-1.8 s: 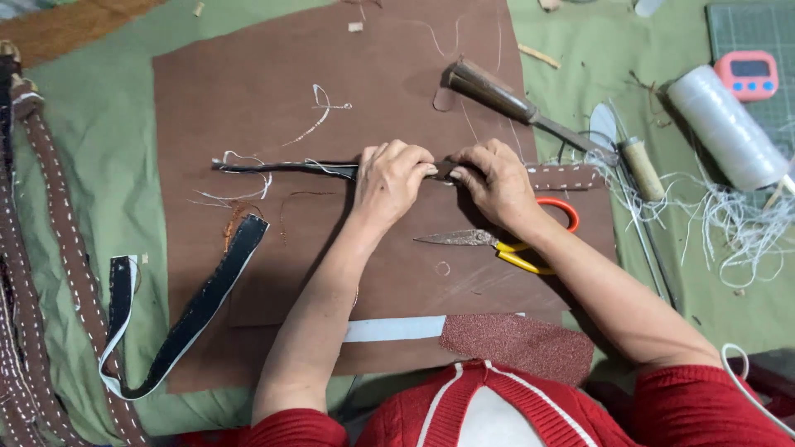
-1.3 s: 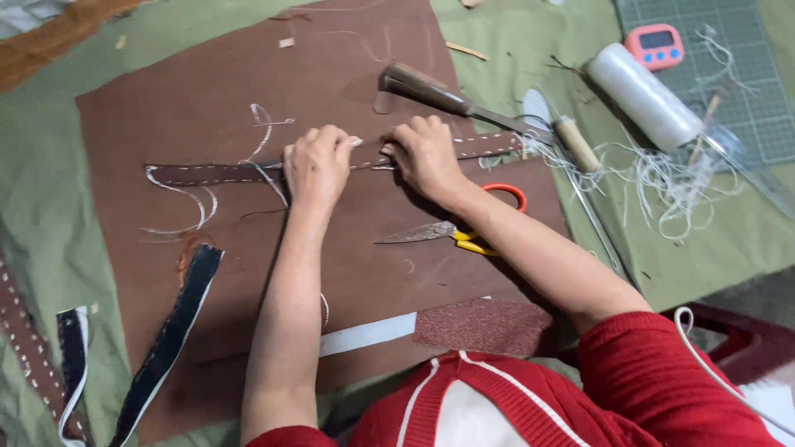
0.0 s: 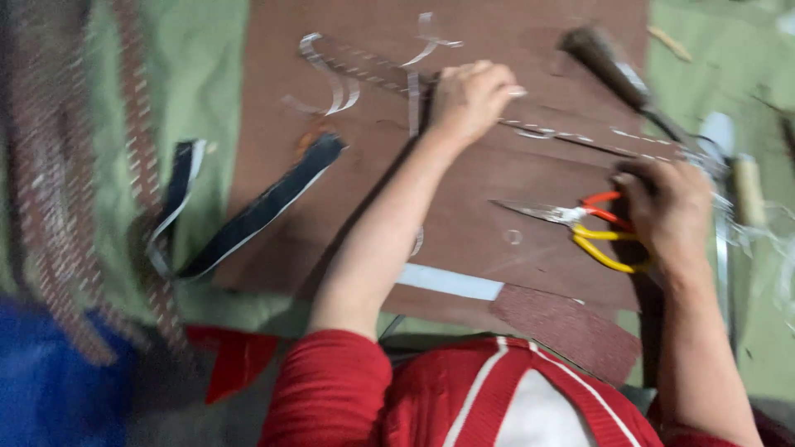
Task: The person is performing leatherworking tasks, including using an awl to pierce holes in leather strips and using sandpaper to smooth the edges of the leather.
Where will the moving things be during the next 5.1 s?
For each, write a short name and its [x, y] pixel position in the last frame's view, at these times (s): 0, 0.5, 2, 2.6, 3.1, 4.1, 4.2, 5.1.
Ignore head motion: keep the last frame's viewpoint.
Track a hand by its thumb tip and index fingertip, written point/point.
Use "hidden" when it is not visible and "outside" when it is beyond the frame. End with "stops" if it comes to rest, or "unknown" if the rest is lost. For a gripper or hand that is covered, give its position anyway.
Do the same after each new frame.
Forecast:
brown leather strap with white stitching: [509, 114] [512, 112] [506, 113] [503, 112] [507, 114] [487, 116] [487, 116] [506, 112]
sandpaper sheet: [566, 330] [566, 330] [566, 330] [541, 320] [549, 321] [551, 278] [551, 279] [551, 267]
wooden-handled chisel: [636, 96] [636, 96] [636, 96] [636, 96] [636, 96] [649, 97] [657, 89] [706, 75]
left hand: [522, 90]/[509, 88] [518, 88]/[504, 89] [516, 91]/[506, 92] [517, 91]/[507, 92] [523, 112]/[511, 98] [609, 98]/[616, 62] [620, 99]/[614, 64] [504, 106]/[511, 84]
right hand: [620, 174]/[618, 169] [535, 143]/[548, 100] [777, 140]/outside [545, 325]/[549, 294] [556, 349]/[542, 296] [560, 266]/[562, 269] [559, 265]/[559, 267] [561, 250]/[556, 254]

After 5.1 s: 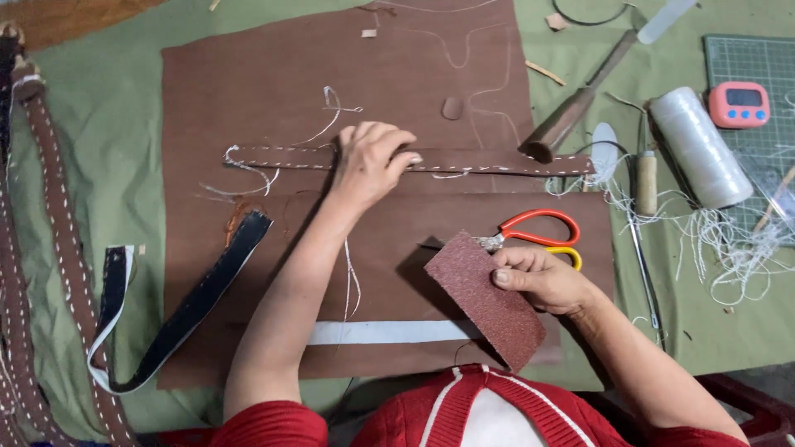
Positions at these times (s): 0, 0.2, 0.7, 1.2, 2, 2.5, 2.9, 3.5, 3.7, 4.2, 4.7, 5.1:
brown leather strap with white stitching: [420, 160] [408, 160] [398, 161] [399, 158] [392, 160] [401, 158] [400, 159] [376, 163] [407, 163] [403, 159] [409, 163] [410, 164]
sandpaper sheet: [486, 299] [500, 280] [480, 228] [473, 172] [453, 176] [483, 168] [484, 159] [448, 172] [482, 163] [591, 95] [582, 100] [530, 135]
loose white thread: [349, 255] [349, 255] [349, 255] [349, 255] [349, 255] [349, 255] [349, 255] [349, 255] [349, 255] [349, 255] [349, 255] [343, 227]
left hand: [414, 158]/[414, 139] [385, 162]/[380, 148] [385, 168]/[383, 151] [385, 169]/[384, 148] [385, 170]/[384, 147] [385, 170]/[382, 144] [381, 169]/[378, 145] [370, 148]/[369, 140] [368, 147]/[368, 139] [366, 142]/[365, 137] [367, 144]/[366, 141] [329, 156]/[325, 154]
right hand: [492, 281]/[489, 285] [513, 252]/[500, 258] [461, 239]/[486, 166] [462, 183]/[436, 154] [433, 196]/[413, 161] [460, 181]/[458, 142] [479, 189]/[475, 131] [410, 210]/[411, 163] [452, 193]/[450, 148] [560, 128]/[603, 81] [575, 143]/[592, 67] [520, 179]/[546, 112]

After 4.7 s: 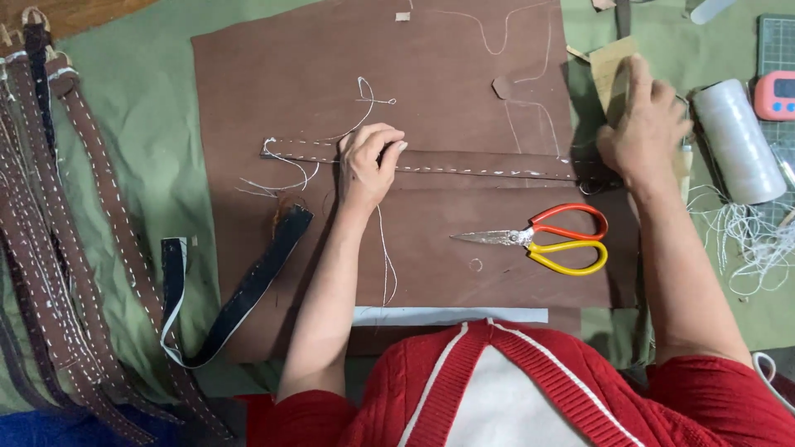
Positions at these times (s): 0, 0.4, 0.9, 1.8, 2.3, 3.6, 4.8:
sandpaper sheet: [621, 93] [566, 133] [543, 177] [545, 179] [547, 178] [504, 213] [479, 250]
loose white thread: [383, 236] [378, 220] [380, 211] [230, 148] [249, 147] stops
left hand: [402, 142]/[402, 138] [369, 158]/[365, 157] [384, 212]/[373, 218] [212, 103]/[217, 102] [386, 172]/[388, 148] [391, 171]/[391, 158] [422, 174]/[423, 164]
right hand: [609, 137]/[636, 60] [553, 177]/[585, 112] [524, 205]/[548, 145] [523, 202]/[553, 143] [522, 201]/[556, 142] [480, 262]/[486, 187] [466, 179]/[467, 169]

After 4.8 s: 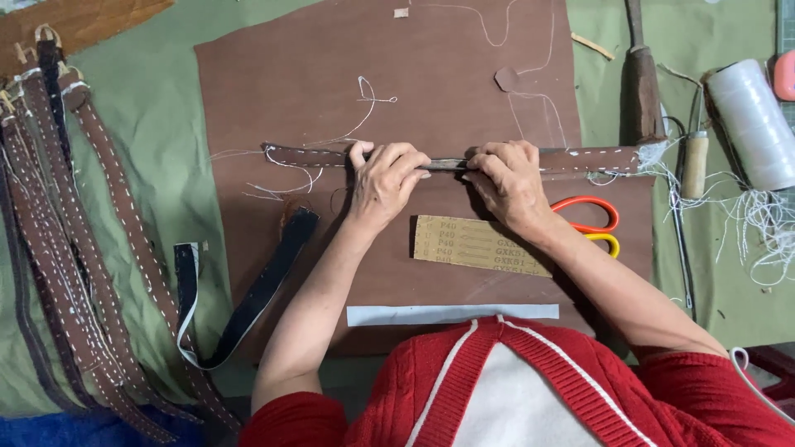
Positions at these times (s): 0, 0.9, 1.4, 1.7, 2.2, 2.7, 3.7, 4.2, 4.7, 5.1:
brown leather strap with white stitching: [450, 163] [449, 165] [450, 162] [451, 161] [451, 166] [447, 117] [445, 119] [455, 117] [447, 123] [435, 124]
sandpaper sheet: [483, 246] [483, 246] [483, 246] [483, 246] [483, 246] [483, 246] [472, 242] [469, 219] [535, 121] [516, 133]
left hand: [426, 171]/[426, 161] [424, 174]/[423, 170] [425, 167]/[424, 163] [426, 165]/[427, 157] [421, 170]/[419, 159] [403, 137]/[396, 136] [421, 165]/[402, 139] stops
right hand: [471, 174]/[472, 164] [467, 176]/[471, 172] [465, 173]/[473, 168] [464, 167]/[474, 160] [470, 169]/[473, 163] [471, 122]/[470, 117] [478, 257]/[463, 223] [470, 230]/[461, 201] [522, 110]/[529, 94] [660, 104]/[645, 83]

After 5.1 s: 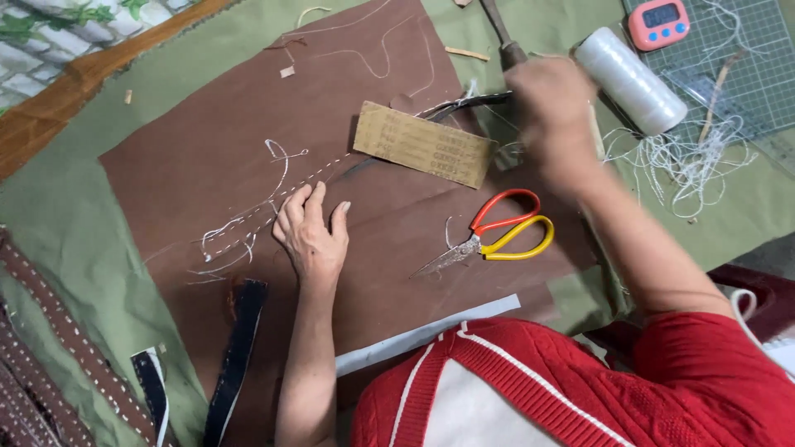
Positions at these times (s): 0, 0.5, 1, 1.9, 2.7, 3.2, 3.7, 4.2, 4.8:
brown leather strap with white stitching: [348, 163] [346, 167] [348, 169] [349, 161] [350, 158] [361, 154] [358, 156] [362, 152] [348, 164]
sandpaper sheet: [422, 145] [422, 145] [422, 145] [418, 142] [407, 144] [432, 207] stops
left hand: [345, 204]/[322, 186] [344, 208]/[321, 189] [344, 208]/[322, 190] [347, 204]/[321, 184] [346, 205]/[321, 186] [345, 206]/[322, 187] [345, 206]/[323, 187] [349, 190]/[337, 180] [397, 145]/[393, 139]
right hand: [530, 91]/[509, 78] [728, 56]/[700, 26] [711, 52]/[685, 26] [457, 182]/[449, 136] [424, 154]/[418, 134] [442, 114]/[435, 104] [444, 126]/[435, 115] stops

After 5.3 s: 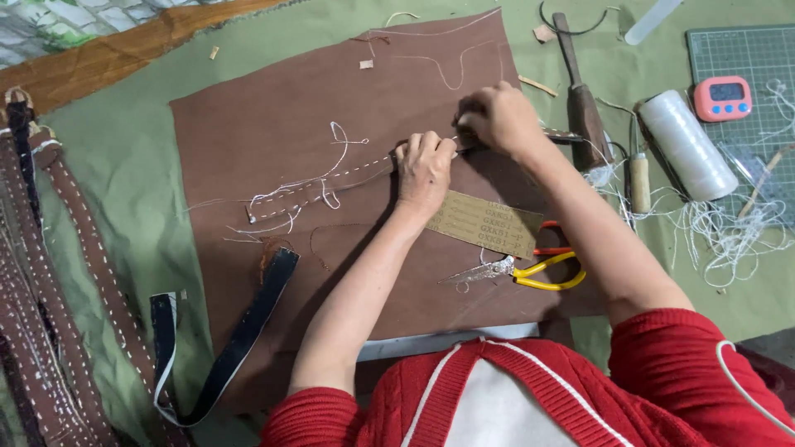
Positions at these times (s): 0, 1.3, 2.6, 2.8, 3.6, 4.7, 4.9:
brown leather strap with white stitching: [394, 160] [398, 156] [423, 156] [422, 154] [420, 155] [404, 157] [399, 159]
small oval leather scrap: [465, 119] [438, 39] stops
left hand: [451, 152]/[448, 157] [453, 150]/[450, 150] [511, 166]/[510, 134] [509, 165]/[507, 134] [511, 165]/[508, 135] [336, 189]/[326, 197] [338, 194]/[315, 207]
right hand: [465, 120]/[470, 103] [561, 118]/[565, 105] [530, 137]/[529, 131] [546, 126]/[545, 124] [535, 133]/[528, 128] stops

